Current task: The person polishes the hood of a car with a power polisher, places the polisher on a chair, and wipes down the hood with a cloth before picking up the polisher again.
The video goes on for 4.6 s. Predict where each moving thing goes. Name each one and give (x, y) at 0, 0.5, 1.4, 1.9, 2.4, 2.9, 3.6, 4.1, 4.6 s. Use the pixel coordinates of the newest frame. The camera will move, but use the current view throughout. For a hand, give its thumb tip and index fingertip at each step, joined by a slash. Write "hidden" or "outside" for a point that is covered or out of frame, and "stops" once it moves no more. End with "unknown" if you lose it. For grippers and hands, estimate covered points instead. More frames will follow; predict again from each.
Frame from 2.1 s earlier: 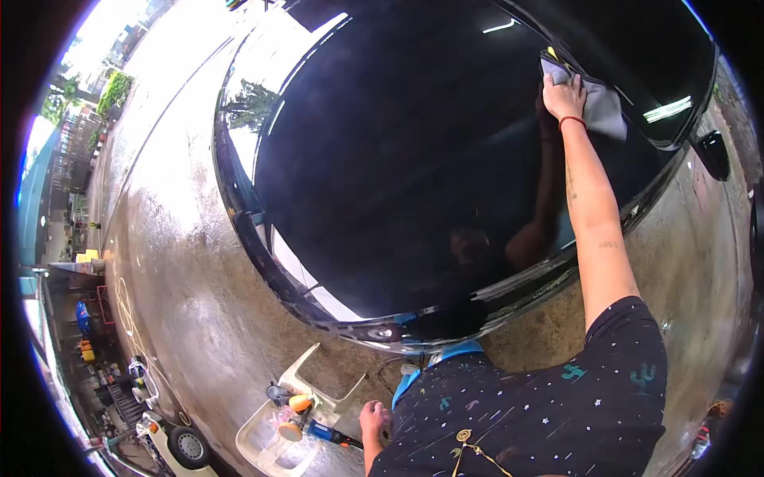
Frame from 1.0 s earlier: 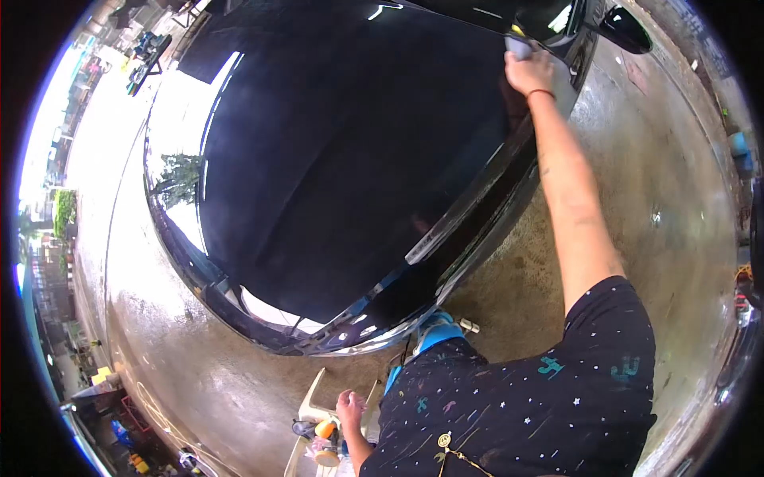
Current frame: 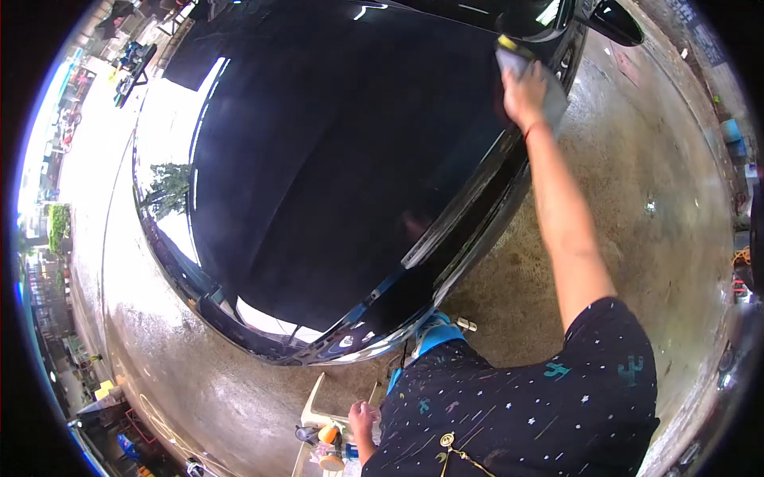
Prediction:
gray microfiber cloth: (531, 79) (549, 91) (314, 358) (329, 344) (261, 339) (419, 289) (382, 300) (477, 224) (494, 201)
left hand: (365, 399)/(365, 397) (354, 404)/(355, 401) (388, 460)/(389, 457) (409, 459)/(410, 456) (384, 451)/(384, 447) (400, 457)/(401, 454) (390, 453)/(390, 451) (359, 408)/(360, 406) (356, 401)/(356, 402)
right hand: (504, 67)/(528, 59) (529, 73)/(525, 75) (303, 378)/(277, 367) (338, 352)/(299, 353) (258, 369)/(239, 354) (395, 301)/(396, 278) (373, 324)/(345, 309) (439, 233)/(454, 193) (463, 203)/(483, 172)

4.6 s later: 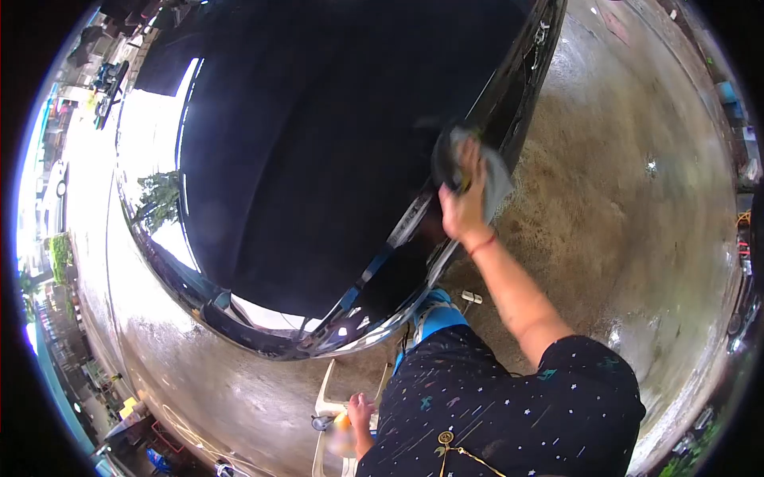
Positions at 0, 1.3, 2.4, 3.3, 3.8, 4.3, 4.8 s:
gray microfiber cloth: (477, 173) (469, 98) (518, 41) (321, 335) (421, 79) (500, 40) (504, 98)
left hand: (362, 390)/(363, 390) (370, 386)/(370, 385) (359, 391)/(362, 388) (346, 424)/(350, 422) (341, 397)/(344, 395) (334, 389)/(337, 388) (324, 388)/(330, 390)
right hand: (443, 178)/(462, 141) (433, 107)/(434, 73) (486, 25)/(507, 15) (311, 366)/(287, 333) (377, 84)/(390, 37) (481, 13)/outside (492, 85)/(509, 70)

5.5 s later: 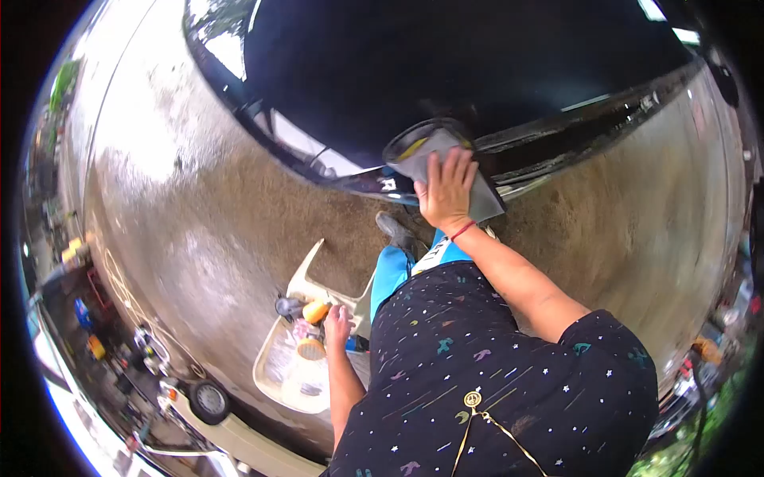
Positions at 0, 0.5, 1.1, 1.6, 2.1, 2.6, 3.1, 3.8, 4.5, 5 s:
gray microfiber cloth: (442, 171) (339, 167) (352, 141) (568, 30) (607, 28) (636, 66) (641, 103) (662, 85) (662, 82) (393, 175)
left hand: (343, 304)/(344, 304) (371, 332)/(373, 330) (358, 305)/(359, 303) (374, 271)/(374, 271) (389, 259)/(388, 262) (390, 236)/(387, 238) (394, 242)/(389, 246) (391, 238)/(388, 243) (376, 273)/(373, 273) (346, 304)/(347, 302)
right hand: (416, 180)/(433, 150) (322, 187)/(300, 162) (328, 170)/(307, 141) (547, 21)/outside (592, 23)/(597, 2) (634, 63)/(641, 49) (639, 91)/(650, 90) (662, 72)/(674, 73) (667, 71)/(674, 72) (374, 194)/(361, 163)

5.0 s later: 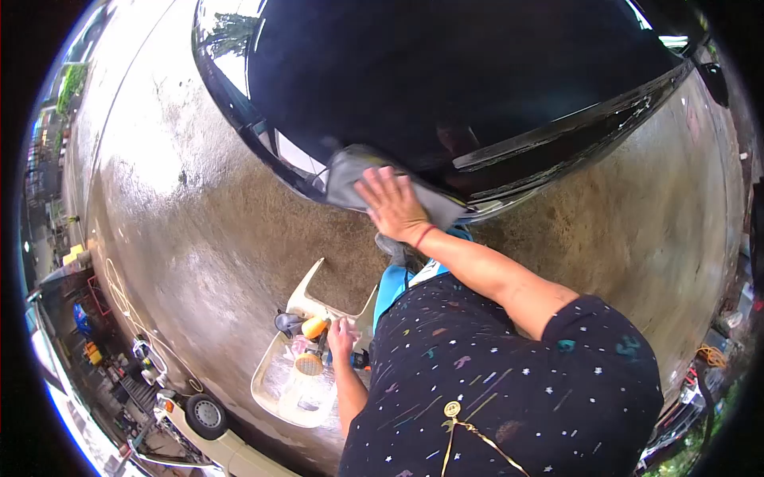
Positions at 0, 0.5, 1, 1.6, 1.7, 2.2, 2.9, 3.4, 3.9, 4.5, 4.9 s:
gray microfiber cloth: (388, 191) (480, 135) (607, 84) (640, 71) (647, 69) (646, 73) (644, 80) (654, 76) (661, 68) (593, 93) (392, 257)
left hand: (343, 316)/(345, 315) (372, 331)/(373, 337) (374, 253)/(375, 255) (381, 262)/(376, 271) (388, 257)/(383, 266) (408, 237)/(402, 242) (417, 225)/(411, 224) (416, 227)/(410, 222) (413, 237)/(407, 227) (400, 222)/(391, 212) (395, 319)/(378, 295)
right hand: (371, 208)/(358, 179) (471, 155)/(469, 116) (603, 76)/(616, 63) (638, 60)/(649, 56) (648, 58)/(656, 55) (648, 65)/(658, 67) (647, 71)/(657, 73) (655, 66)/(664, 70) (660, 59)/(669, 63) (629, 92)/(614, 79) (370, 218)/(341, 274)

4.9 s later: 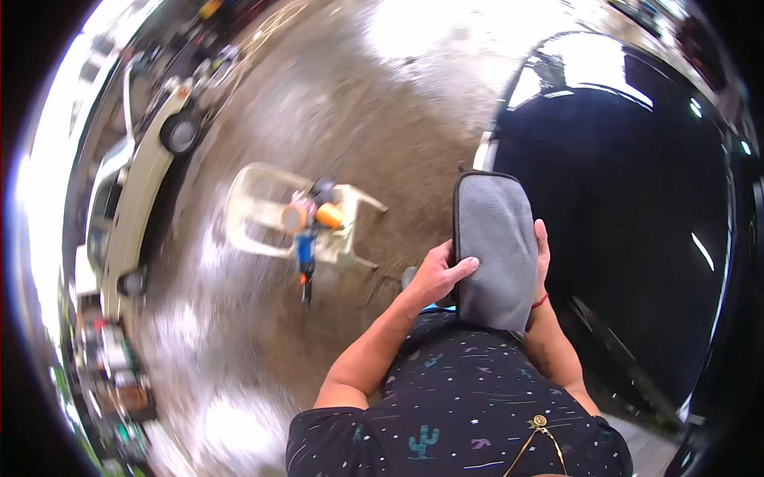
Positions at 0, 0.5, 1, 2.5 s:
gray microfiber cloth: (493, 248) (251, 199) (238, 203) (238, 203)
blue power polisher with orange pad: (304, 244) (304, 244) (304, 244) (346, 279)
left hand: (476, 258)/(476, 244) (225, 197)/(227, 195) (265, 228)/(262, 234) (318, 271)/(341, 255)
right hand: (537, 218)/(494, 212) (448, 247)/(439, 256) (436, 275)/(442, 282) (333, 259)/(348, 257)

